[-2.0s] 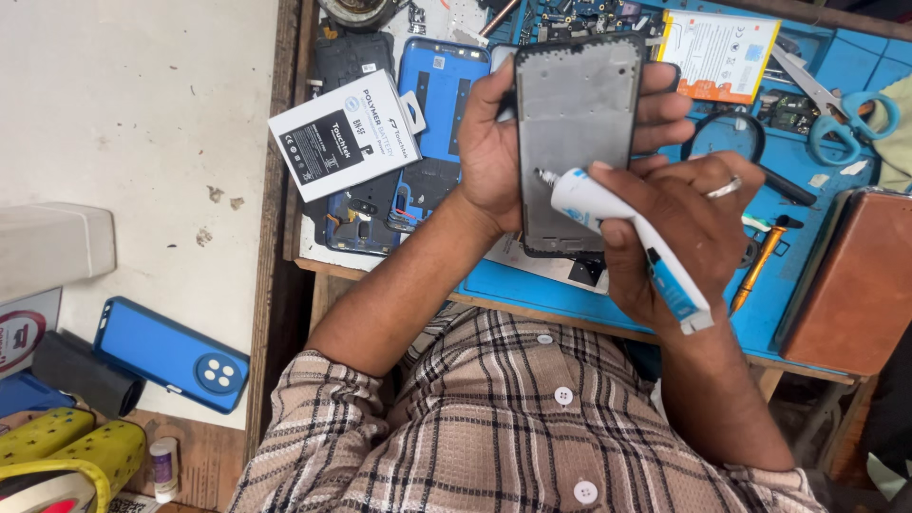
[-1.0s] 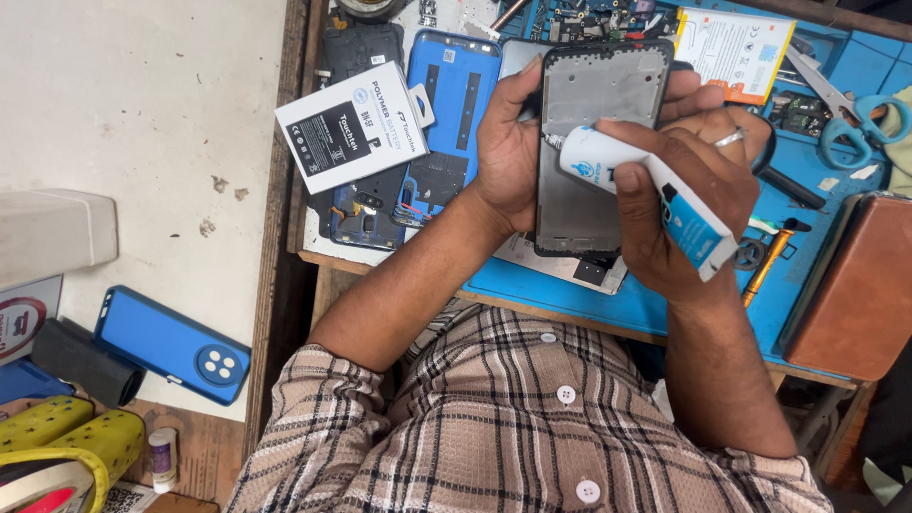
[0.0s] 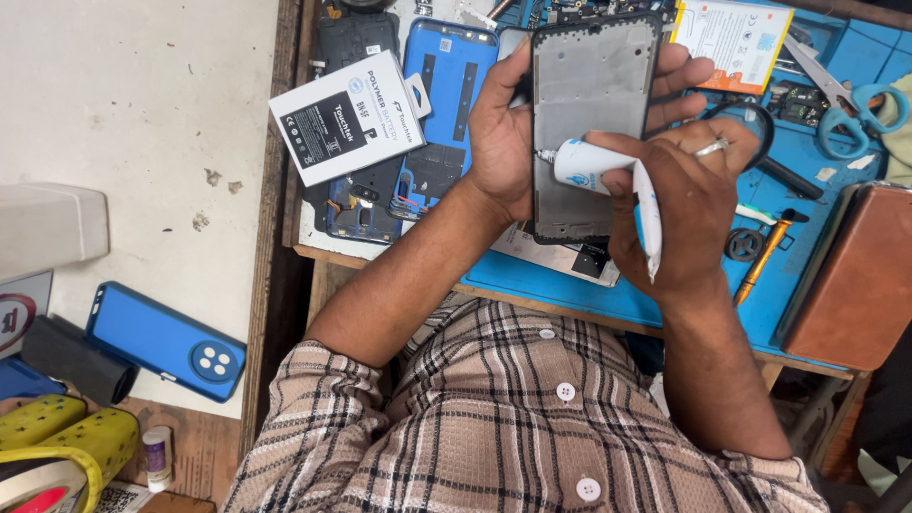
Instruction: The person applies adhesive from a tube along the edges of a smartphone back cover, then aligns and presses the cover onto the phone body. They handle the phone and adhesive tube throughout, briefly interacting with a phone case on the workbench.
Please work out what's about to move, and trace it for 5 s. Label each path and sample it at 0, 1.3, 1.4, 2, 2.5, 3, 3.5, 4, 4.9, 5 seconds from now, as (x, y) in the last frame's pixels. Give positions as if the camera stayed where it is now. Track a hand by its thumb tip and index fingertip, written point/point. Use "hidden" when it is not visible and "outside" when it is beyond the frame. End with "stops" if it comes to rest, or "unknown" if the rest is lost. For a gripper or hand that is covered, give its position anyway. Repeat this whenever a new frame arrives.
black phone frame with grey metal plate: (591, 123) (573, 117) (573, 119) (572, 121) (567, 116) (571, 115) (570, 119) stops
white and blue T-7000 adhesive tube: (627, 177) (612, 233) (612, 235) (608, 257) (749, 278) (627, 285) (631, 276) (644, 272) (647, 270) (640, 276)
left hand: (521, 36)/(673, 55) (496, 36)/(625, 49) (498, 33)/(625, 49) (498, 34)/(623, 54) (472, 37)/(610, 46) (468, 55)/(612, 52) (470, 57)/(612, 60) (470, 57)/(614, 60) (466, 63)/(611, 70) (466, 62)/(612, 68)
right hand: (606, 162)/(599, 133) (588, 213)/(585, 192) (586, 218)/(582, 197) (570, 239)/(574, 208) (692, 282)/(662, 244) (601, 282)/(610, 245) (606, 268)/(619, 235) (624, 257)/(636, 224) (623, 255)/(636, 226) (618, 264)/(628, 236)

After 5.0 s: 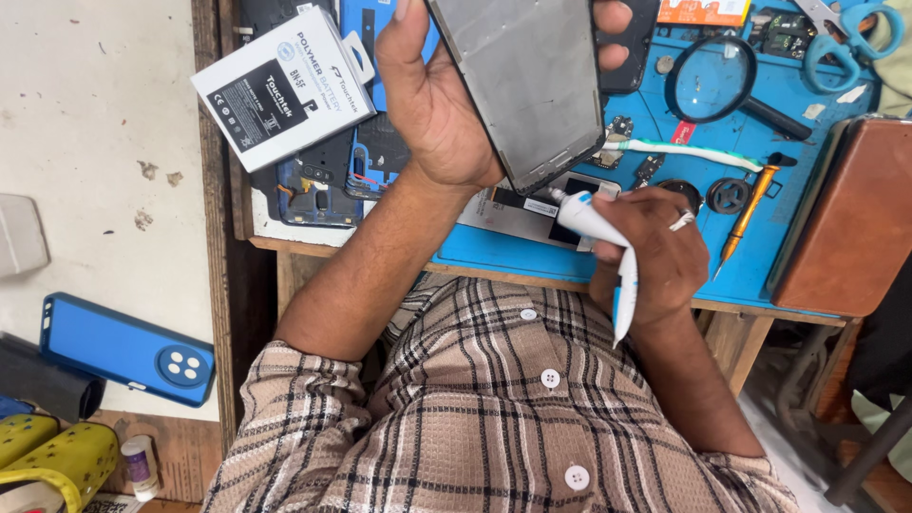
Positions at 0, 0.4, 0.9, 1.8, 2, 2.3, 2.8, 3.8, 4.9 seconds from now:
black phone frame with grey metal plate: (520, 74) (521, 74) (518, 78) (521, 75) (520, 77) (521, 79) (516, 75) (535, 46) (569, 136)
white and blue T-7000 adhesive tube: (616, 242) (631, 234) (617, 246) (631, 235) (644, 229) (660, 223) (662, 228) (745, 218) (688, 82)
left hand: (393, 9)/(568, 0) (392, 9)/outside (390, 17)/(556, 4) (395, 14)/(560, 11) (393, 15)/(564, 6) (394, 13)/(563, 8) (390, 9)/outside outside (497, 48)/(613, 47)
right hand: (590, 232)/(601, 199) (606, 220)/(620, 186) (589, 225)/(600, 200) (607, 220)/(619, 189) (621, 212)/(634, 178) (637, 202)/(650, 167) (640, 207)/(651, 178) (728, 201)/(707, 163) (646, 70)/(676, 8)

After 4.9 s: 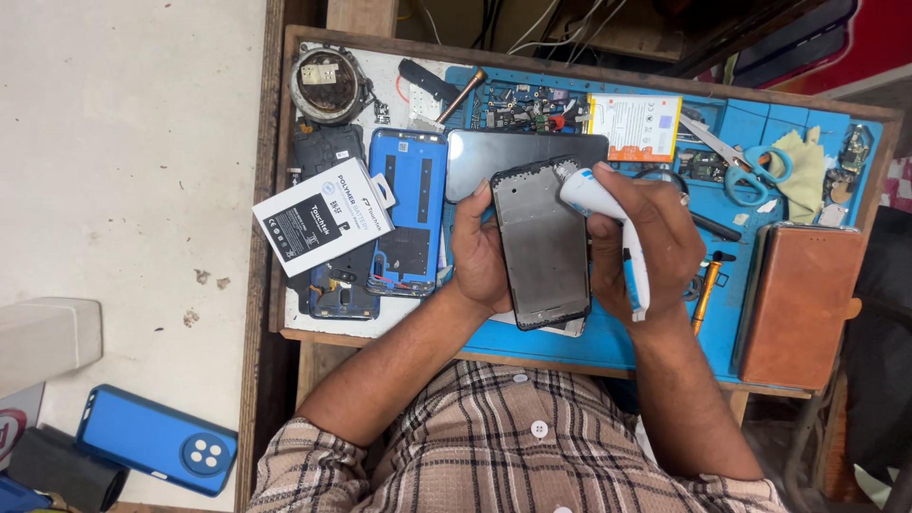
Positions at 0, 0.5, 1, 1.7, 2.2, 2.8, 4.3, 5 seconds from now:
black phone frame with grey metal plate: (542, 244) (541, 243) (542, 247) (548, 252) (547, 246) (547, 246) (556, 245) (561, 245)
white and blue T-7000 adhesive tube: (618, 218) (626, 218) (620, 223) (640, 216) (682, 223) (659, 226) (665, 228) (653, 225)
left hand: (481, 181)/(570, 179) (479, 183)/(572, 180) (478, 185)/(568, 178) (481, 184)/(583, 192) (481, 180)/(591, 174) (481, 184)/(583, 178) (497, 196)/(593, 184) (510, 204)/(595, 204)
right hand: (588, 210)/(603, 170) (594, 203)/(610, 169) (594, 207)/(611, 171) (623, 203)/(632, 170) (658, 209)/(658, 163) (631, 204)/(641, 166) (636, 207)/(645, 168) (621, 204)/(640, 171)

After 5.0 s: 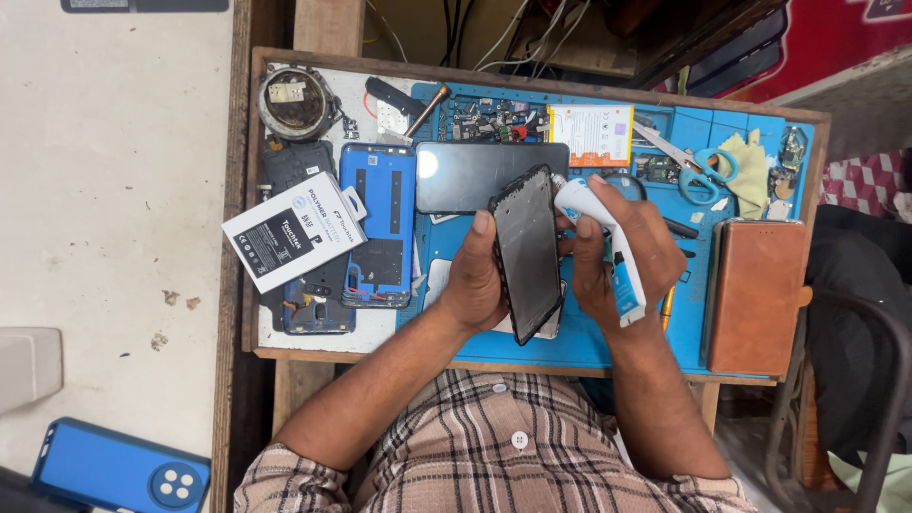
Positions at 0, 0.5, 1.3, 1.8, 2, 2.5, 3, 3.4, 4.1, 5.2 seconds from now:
black phone frame with grey metal plate: (527, 254) (528, 251) (524, 245) (514, 239) (512, 237) (501, 230) (494, 227) (474, 215) (446, 207) (458, 205)
white and blue T-7000 adhesive tube: (610, 231) (600, 237) (589, 253) (579, 274) (580, 277) (577, 289) (580, 301) (583, 301) (705, 289) (591, 299)
left hand: (475, 215)/(558, 213) (482, 219)/(545, 179) (484, 213)/(539, 174) (472, 214)/(524, 168) (472, 211)/(522, 165) (456, 203)/(510, 154) (441, 201)/(498, 147) (408, 197)/(479, 137) (352, 172)/(455, 127) (383, 184)/(471, 136)
right hand: (580, 212)/(595, 180) (575, 216)/(589, 186) (572, 234)/(583, 211) (564, 257)/(572, 232) (563, 264)/(572, 238) (563, 276)/(569, 249) (570, 290)/(571, 262) (573, 295)/(573, 268) (655, 281)/(650, 246) (556, 278)/(563, 259)

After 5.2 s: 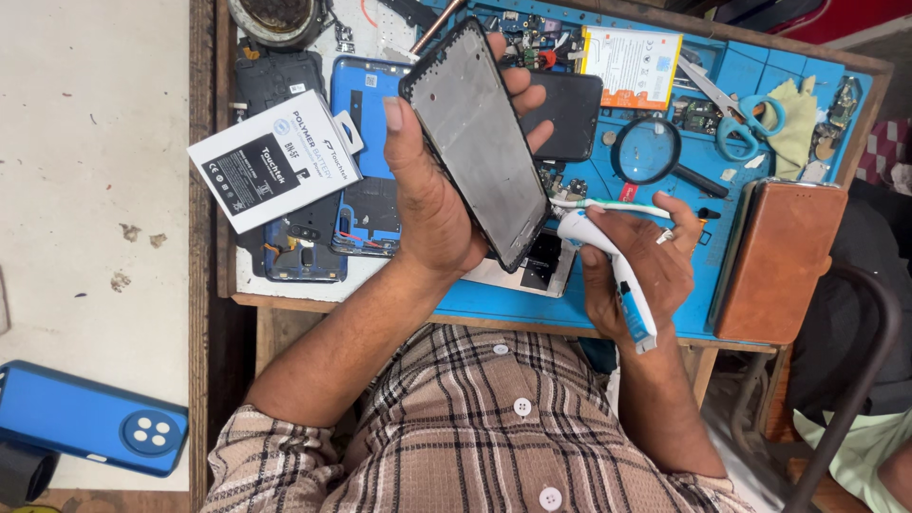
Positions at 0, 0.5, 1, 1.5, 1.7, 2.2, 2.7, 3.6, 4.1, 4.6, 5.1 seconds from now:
black phone frame with grey metal plate: (475, 143) (478, 144) (459, 141) (467, 146) (473, 143) (503, 167) (435, 173) (405, 255) (330, 200) (244, 208) (263, 213)
white and blue T-7000 adhesive tube: (616, 262) (637, 271) (769, 211) (751, 221) (736, 221) (708, 193) (788, 123) (473, 208) (385, 142) (289, 131) (306, 141)
left hand: (386, 109)/(494, 58) (381, 122)/(495, 59) (336, 69)/(486, 36) (353, 88)/(492, 42) (368, 94)/(491, 37) (419, 124)/(518, 58) (322, 98)/(482, 88) (290, 181)/(460, 171) (174, 163)/(339, 120) (80, 217)/(220, 134) (102, 221)/(243, 143)
right hand: (578, 236)/(587, 215) (588, 249)/(584, 244) (713, 228)/(689, 198) (683, 211)/(685, 180) (674, 204)/(682, 165) (653, 162)/(671, 124) (758, 180)/(734, 133) (555, 200)/(567, 108) (731, 238)/(745, 221) (527, 321)/(534, 248) (526, 315)/(533, 231)

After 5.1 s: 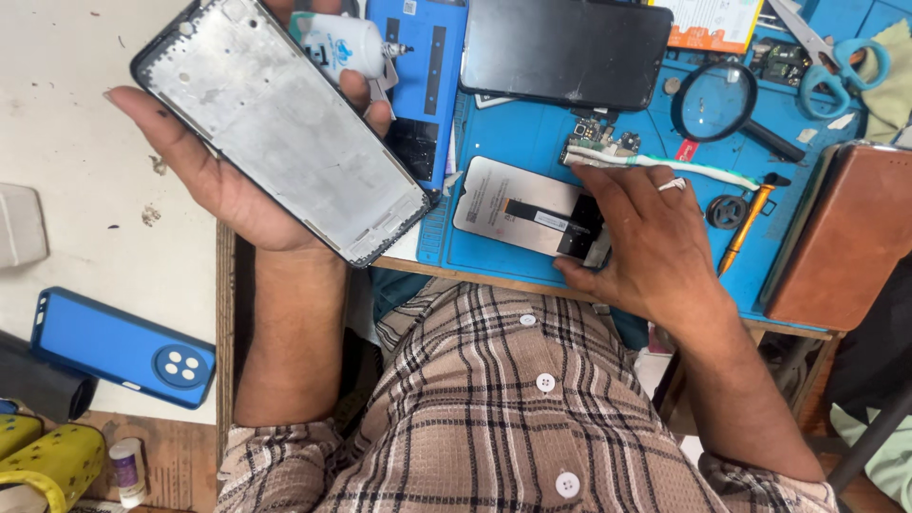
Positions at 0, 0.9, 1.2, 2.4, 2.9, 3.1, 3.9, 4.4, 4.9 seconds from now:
black phone frame with grey metal plate: (281, 124) (366, 105) (358, 94) (534, 57) (523, 50) (524, 52) (576, 85) (576, 110) (576, 122)
white and blue T-7000 adhesive tube: (328, 41) (417, 23) (408, 15) outside outside outside outside (488, 14) (477, 23)
phone display panel with flex cable: (533, 214) (688, 231) (720, 215) (865, 94) (699, 159) (693, 165) (661, 91) (619, 101) (600, 106)
left hand: (111, 119)/(258, 37) (208, 67)/outside (199, 61)/outside (420, 5)/outside (406, 19)/outside (411, 21)/outside (530, 39)/outside (568, 64)/outside (573, 65)/outside
right hand: (563, 264)/(580, 168) (701, 338)/(660, 191) (784, 325)/(703, 183) (778, 255)/(868, 116) (650, 258)/(725, 159) (646, 262)/(719, 165) (640, 186)/(678, 56) (602, 190)/(655, 60) (591, 187)/(636, 60)

